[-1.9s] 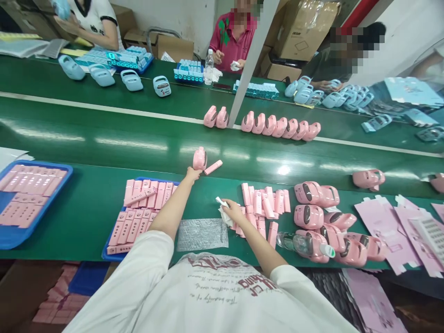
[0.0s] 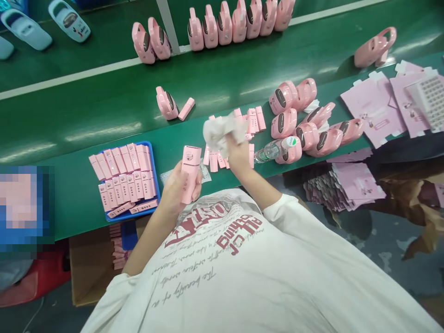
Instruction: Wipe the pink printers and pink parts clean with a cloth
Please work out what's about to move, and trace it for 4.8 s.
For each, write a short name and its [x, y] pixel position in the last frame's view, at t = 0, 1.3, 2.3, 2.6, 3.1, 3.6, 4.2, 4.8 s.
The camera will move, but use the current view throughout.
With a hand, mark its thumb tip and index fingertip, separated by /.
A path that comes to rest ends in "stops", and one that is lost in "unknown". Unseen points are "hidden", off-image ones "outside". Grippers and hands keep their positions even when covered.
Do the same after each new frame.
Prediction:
white cloth: hidden [211, 147] [222, 135] [217, 152] [216, 142] hidden hidden [231, 109]
pink stick-shaped part: [190, 173] [200, 171] [199, 174] [202, 178] [217, 158] [251, 131] hidden hidden
left hand: [183, 168]/[195, 170] [184, 151]/[203, 158] [184, 157]/[205, 171] [194, 166]/[207, 175] [204, 179]/[209, 179] [127, 211]/[121, 205] [127, 216]/[125, 211] [120, 219]/[111, 216]

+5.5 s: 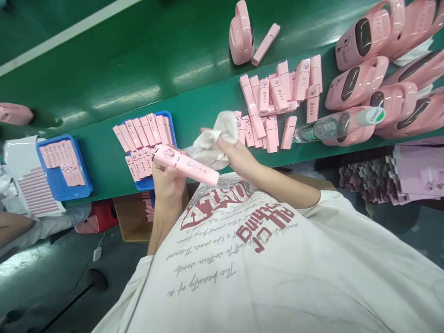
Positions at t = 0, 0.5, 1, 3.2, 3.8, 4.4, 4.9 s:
white cloth: [218, 137] [204, 158] [203, 168] [214, 159] [231, 143] [228, 135] [227, 141]
pink stick-shaped part: [186, 165] hidden hidden [205, 177] [206, 165] [206, 165] [217, 166]
right hand: [216, 133]/[200, 130] [196, 169]/[175, 148] [205, 187]/[188, 187] [209, 176]/[191, 165] [224, 151]/[204, 143] [230, 126]/[210, 125] [214, 148]/[202, 146]

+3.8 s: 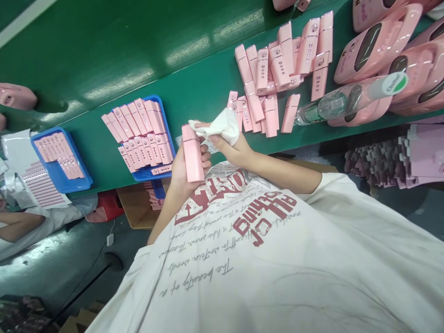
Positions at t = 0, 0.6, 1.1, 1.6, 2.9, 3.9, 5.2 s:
white cloth: [221, 128] [218, 119] [218, 126] [246, 126] [275, 123] [211, 120] [229, 81]
pink stick-shaped part: [192, 154] [193, 153] [205, 154] [229, 133] hidden hidden hidden
pink stick-shaped part: hidden hidden [164, 148] [164, 148] [166, 149] [193, 157] [182, 134]
left hand: [187, 136]/[201, 139] [178, 134]/[203, 134] [194, 133]/[204, 135] [213, 142]/[213, 139] [173, 156]/[167, 155] [163, 140]/[202, 145] [171, 142]/[191, 146]
right hand: [212, 136]/[191, 129] [219, 108]/[198, 108] [202, 134]/[192, 134] [232, 144]/[233, 136] [272, 117]/[276, 120] [206, 134]/[191, 125] [218, 96]/[201, 85]

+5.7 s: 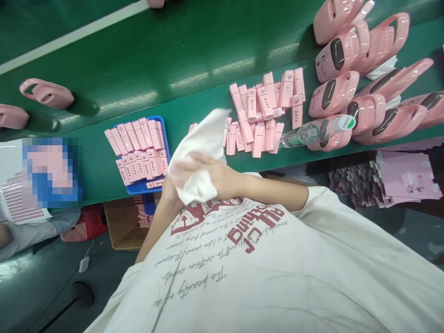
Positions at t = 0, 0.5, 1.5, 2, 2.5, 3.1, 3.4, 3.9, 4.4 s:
white cloth: [199, 157] [203, 134] [199, 165] [215, 134] [285, 59] [286, 74] [262, 84] [202, 130] [195, 160]
pink stick-shaped part: [180, 153] [177, 154] [194, 165] [201, 170] [281, 103] [269, 122] hidden hidden hidden
pink stick-shaped part: hidden hidden hidden [162, 162] [162, 162] [156, 161] [162, 161] [180, 159] hidden
left hand: [189, 156]/[197, 162] [166, 156]/[192, 159] [189, 155]/[195, 167] [198, 160]/[207, 175] [183, 164]/[179, 158] [166, 168]/[157, 164] [172, 164]/[168, 159] [146, 147]/[190, 148] [147, 153]/[193, 151]
right hand: [191, 179]/[174, 174] [204, 139]/[189, 131] [194, 180]/[178, 172] [199, 153]/[197, 149] [280, 85]/[286, 77] [279, 73]/[278, 75] [255, 76]/[253, 82] [189, 158]/[176, 144] [191, 174]/[175, 169]

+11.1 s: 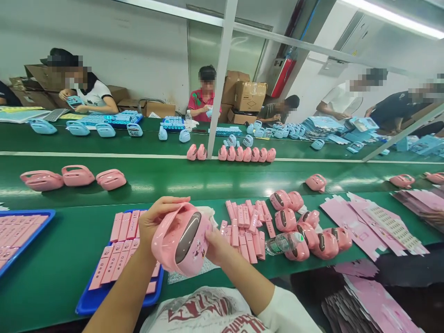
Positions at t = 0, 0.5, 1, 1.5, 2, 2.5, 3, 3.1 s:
white cloth: [209, 217] [228, 204] [227, 207] [191, 228] [218, 196] [190, 203] [218, 207] [217, 227]
pink printer with handle: [182, 240] [199, 211] [203, 235] [186, 235] [191, 217] [196, 197] [188, 208] [187, 209]
left hand: [186, 217]/[182, 209] [204, 230]/[184, 204] [207, 248]/[190, 209] [202, 249]/[172, 199] [196, 228]/[169, 191] [181, 198]/[192, 202] [184, 208]/[186, 207] [188, 212]/[186, 208]
right hand: [205, 235]/[187, 221] [216, 212]/[211, 199] [231, 204]/[209, 197] [186, 237]/[184, 231] [214, 201]/[201, 195] [185, 231]/[172, 233] [217, 204]/[213, 211] [213, 224]/[215, 229]

